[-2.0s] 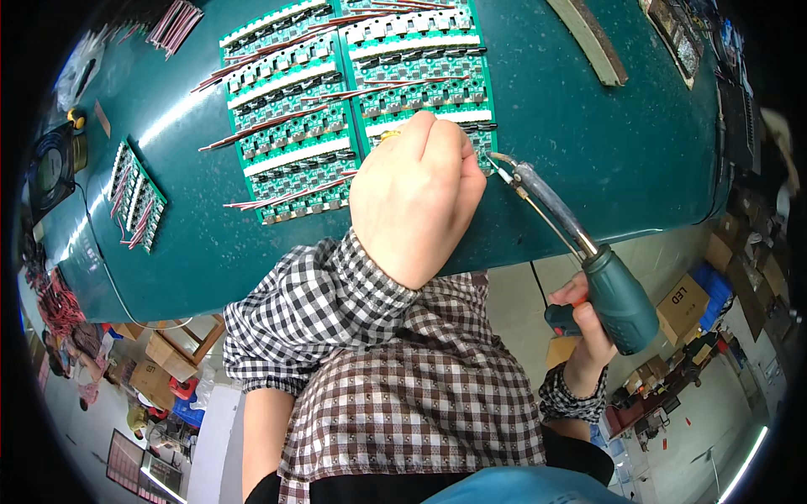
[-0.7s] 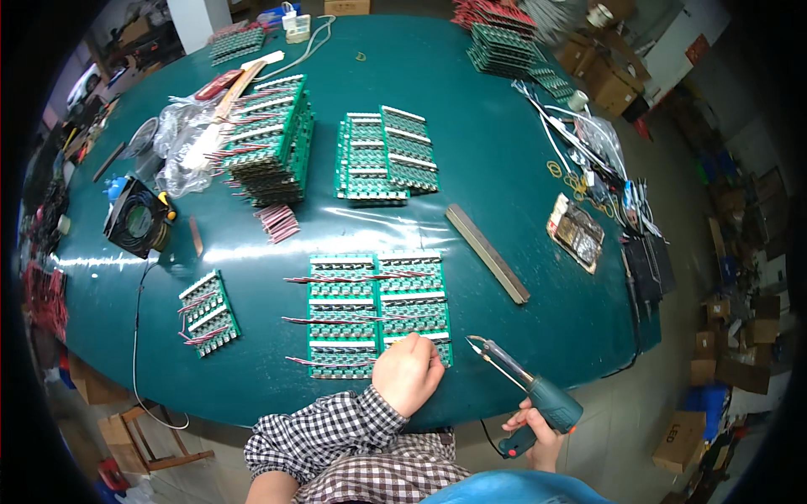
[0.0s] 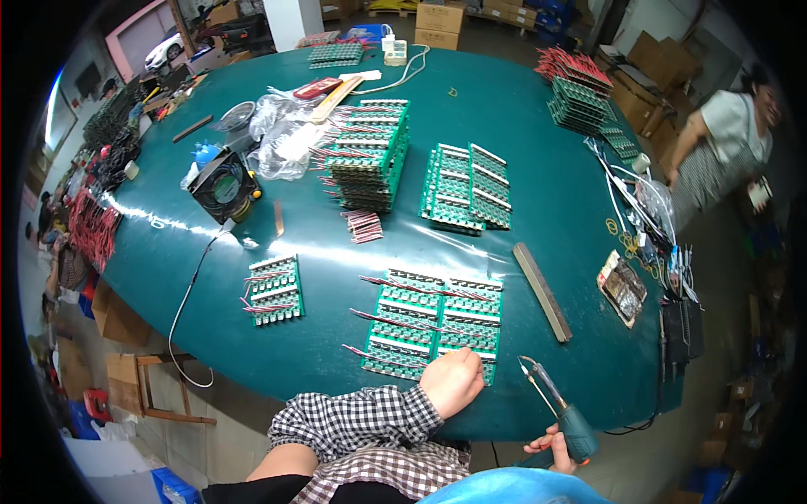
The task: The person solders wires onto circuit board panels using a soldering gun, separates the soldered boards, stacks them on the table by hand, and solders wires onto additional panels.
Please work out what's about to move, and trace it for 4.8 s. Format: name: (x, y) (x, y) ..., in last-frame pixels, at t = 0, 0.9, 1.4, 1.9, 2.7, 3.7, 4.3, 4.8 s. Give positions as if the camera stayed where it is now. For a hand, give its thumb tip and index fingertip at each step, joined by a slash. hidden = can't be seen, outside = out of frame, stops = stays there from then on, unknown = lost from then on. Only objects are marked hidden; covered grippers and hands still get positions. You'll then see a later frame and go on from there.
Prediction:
green soldering gun: (571, 422) (581, 404) (598, 365) (596, 358) (601, 374) stops
right hand: (561, 431)/(554, 429) (576, 408)/(562, 408) (598, 372)/(581, 371) (597, 371)/(582, 367) (600, 379)/(584, 375) stops

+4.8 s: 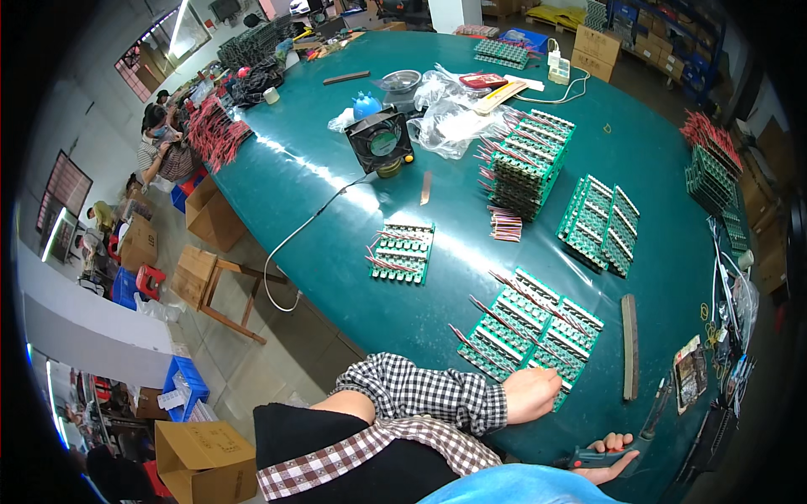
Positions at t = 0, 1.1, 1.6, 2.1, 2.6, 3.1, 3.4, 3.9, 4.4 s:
green soldering gun: (638, 447) (638, 448) (636, 449) (637, 448) (685, 472) (667, 461) (608, 476) (580, 472) (569, 478)
left hand: (551, 397)/(550, 391) (551, 397)/(551, 392) (549, 399)/(551, 393) (549, 397)/(550, 392) (544, 391)/(545, 388) (543, 382)/(543, 379) stops
right hand: (637, 449)/(630, 437) (637, 452)/(630, 438) (637, 451)/(628, 439) (638, 450)/(627, 439) (673, 471)/(669, 462) (654, 463)/(655, 455) (596, 485)/(599, 469) (561, 482)/(558, 475) (541, 484)/(551, 478)

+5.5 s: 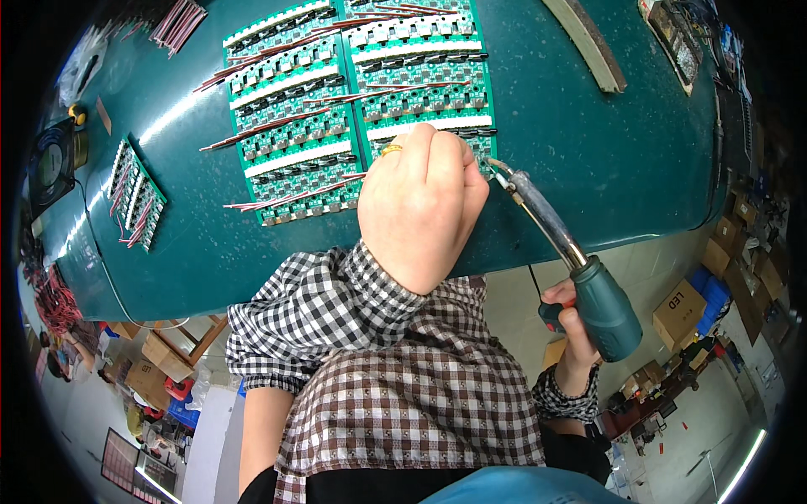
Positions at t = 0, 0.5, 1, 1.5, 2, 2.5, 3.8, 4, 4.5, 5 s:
green soldering gun: (593, 280) (591, 279) (591, 281) (605, 276) (655, 229) (713, 213) (721, 162) stops
green circuit board panel with wires: (422, 86) (422, 86) (422, 86) (422, 86) (422, 86) (386, 92) (462, 124) (464, 129) (458, 118) (460, 126)
right hand: (551, 313)/(562, 287) (549, 311)/(562, 285) (551, 312)/(560, 288) (574, 308)/(573, 282) (654, 253)/(625, 233) (716, 218)/(700, 203) (715, 275)/(685, 207) (721, 291)/(700, 215) (697, 273)/(680, 208) (710, 252)/(656, 198)

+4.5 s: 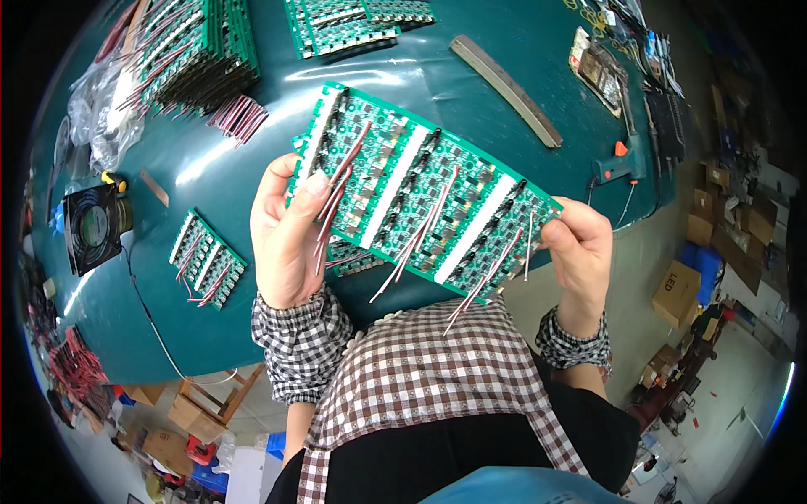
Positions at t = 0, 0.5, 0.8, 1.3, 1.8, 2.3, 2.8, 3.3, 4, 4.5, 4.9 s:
green circuit board panel with wires: (424, 195) (425, 197) (426, 199) (471, 158) (518, 120) (541, 122) (581, 123) (586, 129) (575, 136) (375, 198) (364, 202)
green circuit board panel with wires: (349, 258) (349, 258) (349, 258) (349, 258) (349, 258) (353, 210) (354, 224) (378, 252) (369, 243) (359, 217) (330, 246)
left hand: (316, 183)/(310, 161) (322, 177)/(320, 158) (326, 175)/(323, 159) (311, 195)/(302, 167) (327, 187)/(292, 157) (325, 173)/(285, 148) (288, 216)/(266, 182) (277, 228)/(263, 191) (296, 219)/(280, 186) (265, 170)/(306, 154) (297, 177)/(298, 154)
right hand: (545, 230)/(528, 206) (552, 219)/(521, 205) (550, 218)/(518, 204) (550, 176)/(532, 161) (543, 174)/(526, 163) (555, 177)/(537, 158) (586, 182)/(573, 163) (589, 182)/(575, 169) (579, 189)/(565, 173) (458, 201)/(445, 190) (449, 179)/(447, 154)

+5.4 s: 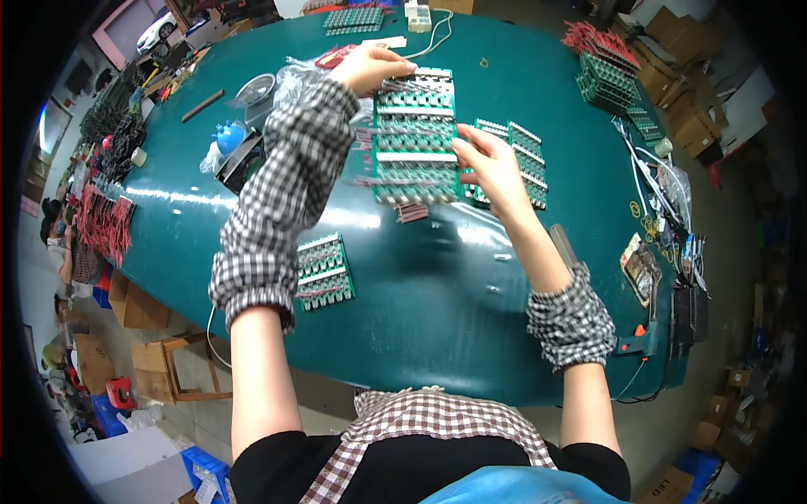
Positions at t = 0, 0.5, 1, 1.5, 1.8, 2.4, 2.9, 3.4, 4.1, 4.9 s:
green circuit board panel with wires: (415, 136) (414, 111) (407, 114) stops
green circuit board panel with wires: (415, 142) (415, 120) hidden hidden hidden hidden hidden hidden hidden hidden
green circuit board panel without wires: (528, 164) (528, 164) (522, 158) (525, 142) (528, 137) (570, 199) (513, 296) (512, 302) (512, 303) (510, 309)
green circuit board panel without wires: (492, 141) (492, 141) (492, 141) (495, 157) (498, 163) (505, 210) (456, 294) (459, 299) stops
left hand: (414, 71)/(407, 73) (429, 72)/(418, 69) (416, 65)/(409, 46) (482, 177)/(461, 154) (489, 171)/(464, 148) (485, 212)/(483, 202) (431, 302)/(424, 285) (479, 319)/(482, 279) (483, 320)/(485, 280) (476, 322)/(484, 304)
right hand: (456, 144)/(458, 131) (443, 114)/(447, 110) (511, 161)/(538, 144) (513, 169)/(531, 149) (525, 161)/(532, 146) (582, 229)/(590, 205) (498, 327)/(523, 304) (501, 309)/(533, 290) (501, 312)/(533, 294) (624, 326)/(618, 349)

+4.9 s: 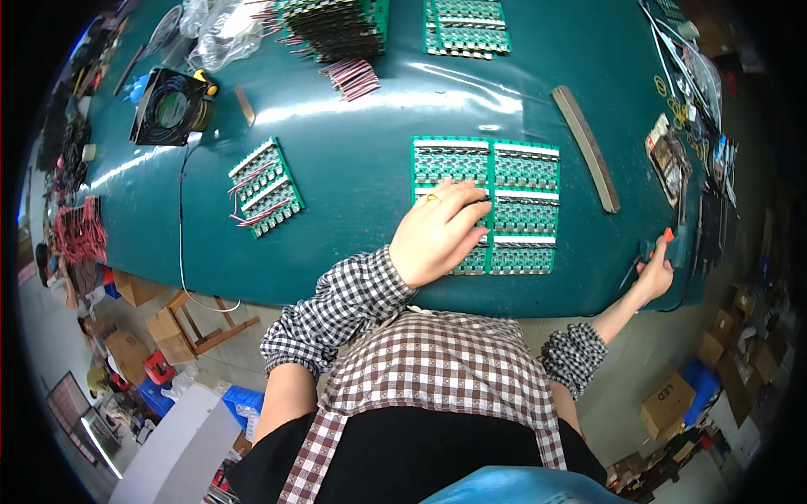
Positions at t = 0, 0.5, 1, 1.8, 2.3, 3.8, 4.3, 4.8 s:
green soldering gun: (676, 242) (767, 350) hidden (710, 298) hidden (657, 242) (649, 250) (632, 226)
bunch of short red and white wires: hidden hidden (370, 88) (371, 108) (437, 88) stops
left hand: (479, 231)/(488, 208) (400, 113)/(386, 85) (400, 107)/(364, 73) (371, 132)/(380, 109) (439, 113)/(442, 81) (504, 478)/(550, 461) (587, 189)/(580, 161) (556, 128)/(560, 139)
right hand: (657, 234)/(648, 259) (760, 351)/(762, 336) unknown

